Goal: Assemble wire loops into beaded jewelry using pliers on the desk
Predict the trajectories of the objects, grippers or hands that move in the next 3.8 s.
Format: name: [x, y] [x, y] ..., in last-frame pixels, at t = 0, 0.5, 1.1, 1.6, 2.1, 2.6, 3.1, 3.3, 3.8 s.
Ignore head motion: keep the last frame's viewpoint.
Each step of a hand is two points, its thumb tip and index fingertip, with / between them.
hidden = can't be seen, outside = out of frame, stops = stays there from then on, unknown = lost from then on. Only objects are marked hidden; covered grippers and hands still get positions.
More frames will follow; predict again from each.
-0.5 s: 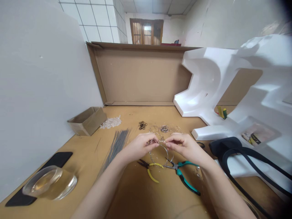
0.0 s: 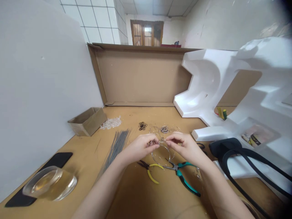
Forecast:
silver wire loop bracelet: [161, 153] [161, 154] [160, 154] [163, 166] [162, 164] [154, 153] [153, 155] stops
teal-handled pliers: [181, 171] [181, 171] [181, 171] [181, 171] [181, 171] [181, 171] [179, 172] [179, 169] [182, 156]
left hand: [159, 145]/[157, 147] [160, 147]/[158, 148] [161, 148]/[160, 143] [166, 154]/[166, 144] [166, 154]/[167, 155] [157, 139]/[156, 147] [153, 137]/[153, 146] [152, 137]/[152, 146] [153, 140]/[153, 146]
right hand: [168, 142]/[165, 144] [168, 142]/[165, 144] [166, 142]/[164, 144] [164, 147]/[161, 148] [163, 148]/[160, 149] [182, 170]/[176, 153] [192, 187]/[177, 162] [189, 178]/[179, 161] [195, 164]/[184, 145]

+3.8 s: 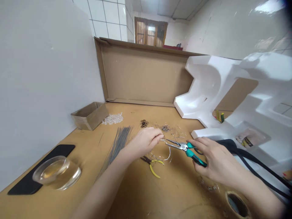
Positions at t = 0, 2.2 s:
teal-handled pliers: [189, 150] [195, 149]
right hand: [198, 159]/[188, 142] [203, 156]/[198, 153]

